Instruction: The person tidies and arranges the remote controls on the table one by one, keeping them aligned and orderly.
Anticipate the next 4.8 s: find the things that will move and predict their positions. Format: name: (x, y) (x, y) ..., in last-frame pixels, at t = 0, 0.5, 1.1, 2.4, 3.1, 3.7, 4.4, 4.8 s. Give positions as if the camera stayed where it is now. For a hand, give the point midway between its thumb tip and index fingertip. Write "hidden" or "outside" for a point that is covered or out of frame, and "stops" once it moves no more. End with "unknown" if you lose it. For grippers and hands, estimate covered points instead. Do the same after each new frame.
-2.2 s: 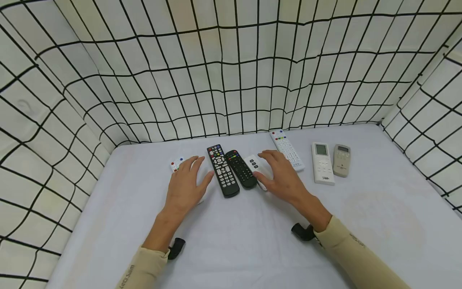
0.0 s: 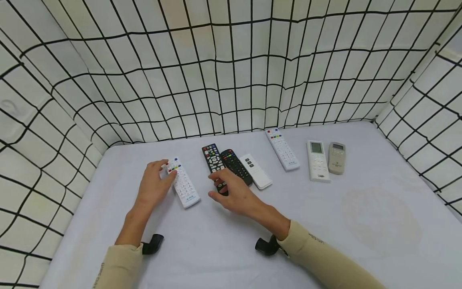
white TV remote with colored buttons: (182, 183) (182, 183) (182, 183) (183, 184) (180, 184) (176, 184) stops
right hand: (201, 185) (193, 192) (190, 196) (186, 197) (180, 199) (174, 197) (171, 198) (170, 198)

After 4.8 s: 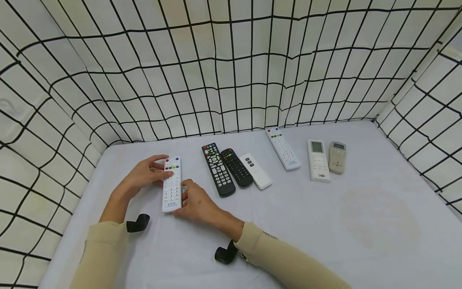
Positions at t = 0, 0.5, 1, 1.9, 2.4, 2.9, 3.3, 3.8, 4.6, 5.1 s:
left hand: (163, 165) (163, 165) (163, 166) (162, 165) (163, 157) (172, 155) (178, 155) (185, 155) (191, 154) (196, 153)
right hand: (170, 197) (169, 198) (167, 199) (165, 199) (177, 184) (200, 176) (208, 176) (212, 179) (220, 181) (220, 183)

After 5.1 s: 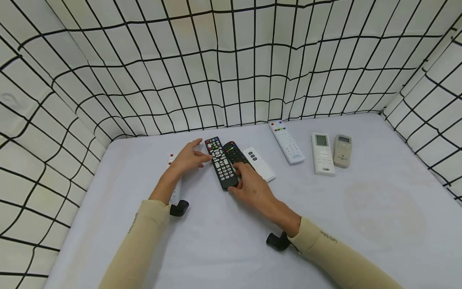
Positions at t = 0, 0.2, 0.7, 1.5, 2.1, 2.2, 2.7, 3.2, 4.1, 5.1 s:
large black remote with white buttons: (221, 163) (221, 163) (222, 164) (220, 166) (219, 163) (218, 163) (217, 163) (211, 167) (203, 175) (201, 179)
left hand: (199, 147) (199, 147) (201, 148) (200, 149) (199, 146) (199, 146) (198, 145) (196, 148) (191, 155) (191, 158)
right hand: (223, 177) (223, 177) (223, 178) (223, 181) (221, 181) (220, 181) (216, 180) (210, 184) (199, 191) (197, 194)

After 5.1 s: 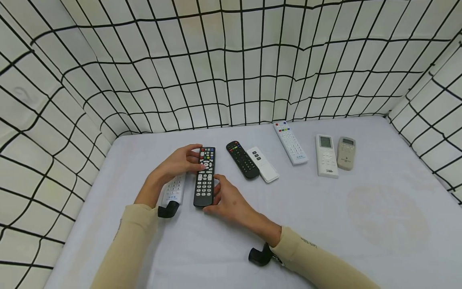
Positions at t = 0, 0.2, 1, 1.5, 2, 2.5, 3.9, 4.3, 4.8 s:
left hand: (196, 156) (196, 156) (195, 157) (194, 157) (193, 152) (195, 147) (209, 147) (213, 147) (218, 149)
right hand: (201, 191) (200, 192) (200, 192) (200, 192) (200, 191) (210, 181) (238, 173) stops

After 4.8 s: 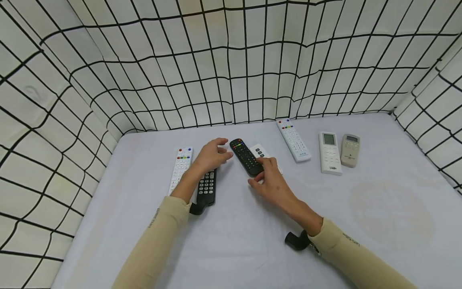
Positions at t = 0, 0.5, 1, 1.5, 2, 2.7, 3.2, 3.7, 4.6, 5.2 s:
small black remote: (246, 157) (246, 158) (246, 157) (246, 157) (246, 158) (247, 160) (247, 161) (246, 160) (240, 164) (236, 167)
right hand: (244, 170) (245, 170) (248, 169) (247, 168) (247, 169) (247, 170) (247, 168) (245, 171) (237, 177) (232, 180)

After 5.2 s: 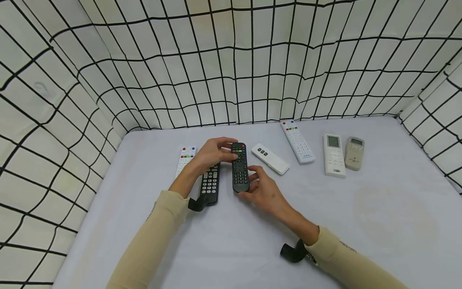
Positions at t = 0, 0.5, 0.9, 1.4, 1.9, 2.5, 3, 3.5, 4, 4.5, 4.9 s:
left hand: (229, 149) (228, 152) (229, 154) (229, 156) (229, 156) (229, 156) (233, 153) (235, 147) (243, 146) stops
right hand: (235, 180) (231, 181) (231, 183) (231, 184) (231, 185) (232, 185) (238, 179) (260, 163) (274, 163) (280, 164) (277, 168)

